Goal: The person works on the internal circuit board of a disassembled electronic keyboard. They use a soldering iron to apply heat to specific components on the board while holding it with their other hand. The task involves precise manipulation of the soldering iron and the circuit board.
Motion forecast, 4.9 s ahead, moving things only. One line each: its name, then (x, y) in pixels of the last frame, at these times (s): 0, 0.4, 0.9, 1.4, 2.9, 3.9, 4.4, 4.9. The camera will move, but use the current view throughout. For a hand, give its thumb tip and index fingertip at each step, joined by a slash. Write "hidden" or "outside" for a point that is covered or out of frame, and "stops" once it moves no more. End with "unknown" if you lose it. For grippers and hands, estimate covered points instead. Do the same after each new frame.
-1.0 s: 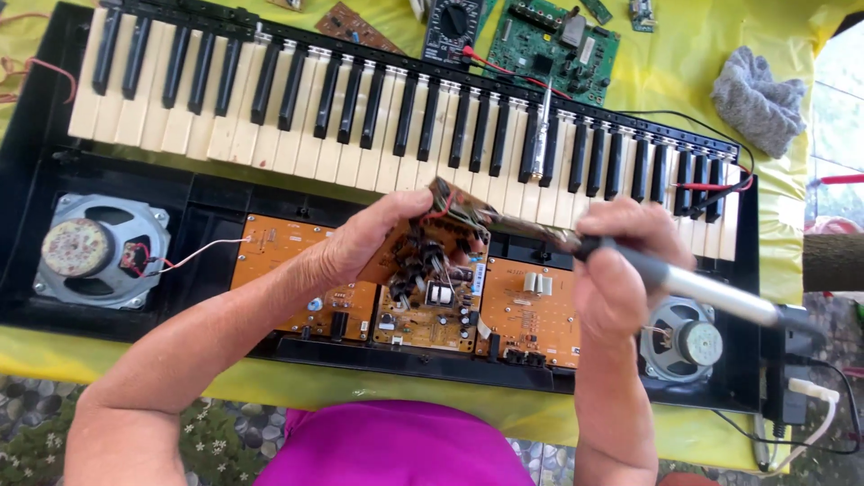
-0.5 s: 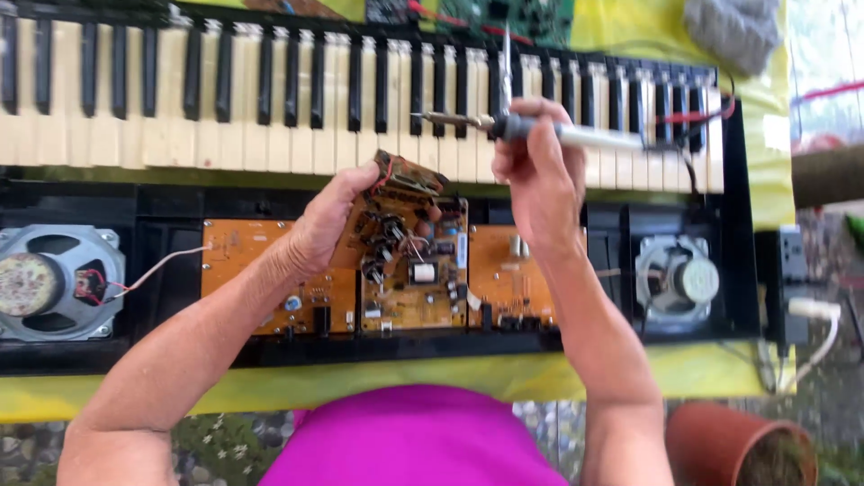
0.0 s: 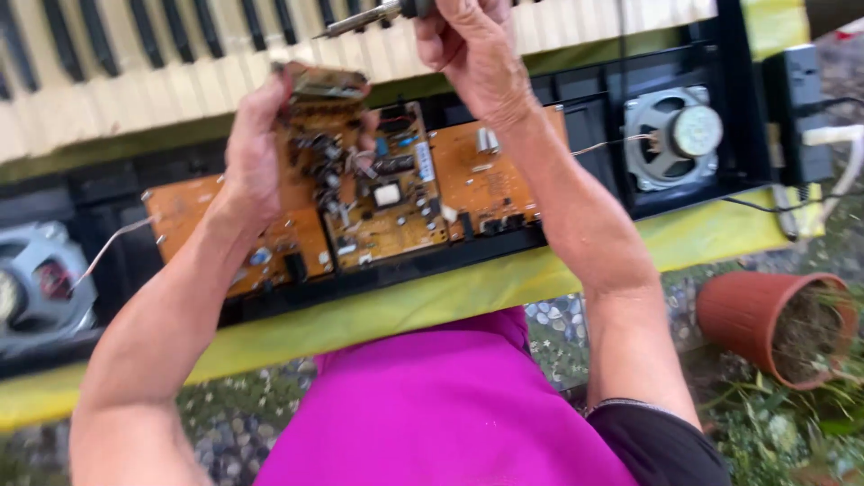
soldering iron with white and grey handle: (421, 5) (380, 35) (456, 13) (466, 7) (439, 81) (464, 82) (476, 77) (470, 70)
small brown circuit board with components: (319, 124) (322, 133) (333, 142) (336, 149) (302, 121) (300, 127) (315, 158) (307, 153)
left hand: (283, 77)/(363, 91) (278, 76)/(363, 89) (283, 79)/(364, 102) (291, 92)/(375, 116) (232, 64)/(337, 84) (235, 63)/(346, 90) (280, 103)/(353, 117) (271, 98)/(335, 114)
right hand: outside/(438, 1) (440, 9)/(426, 39) outside/(430, 25) outside/(443, 15) (393, 66)/(383, 57) (430, 62)/(414, 58) (438, 56)/(421, 68) (437, 43)/(421, 57)

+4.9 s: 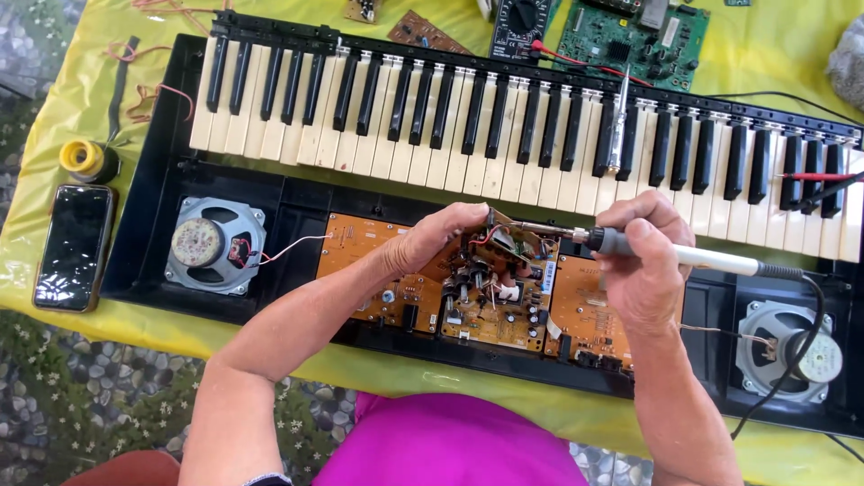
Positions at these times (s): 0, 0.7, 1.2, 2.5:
soldering iron with white and grey handle: (651, 248) (636, 244) (647, 234) (671, 287)
left hand: (489, 210)/(524, 234) (496, 216)/(527, 232) (490, 227)/(530, 243) (486, 290)/(540, 202)
right hand: (634, 222)/(608, 220) (623, 217)/(599, 221) (642, 203)/(616, 207) (651, 268)/(619, 257)

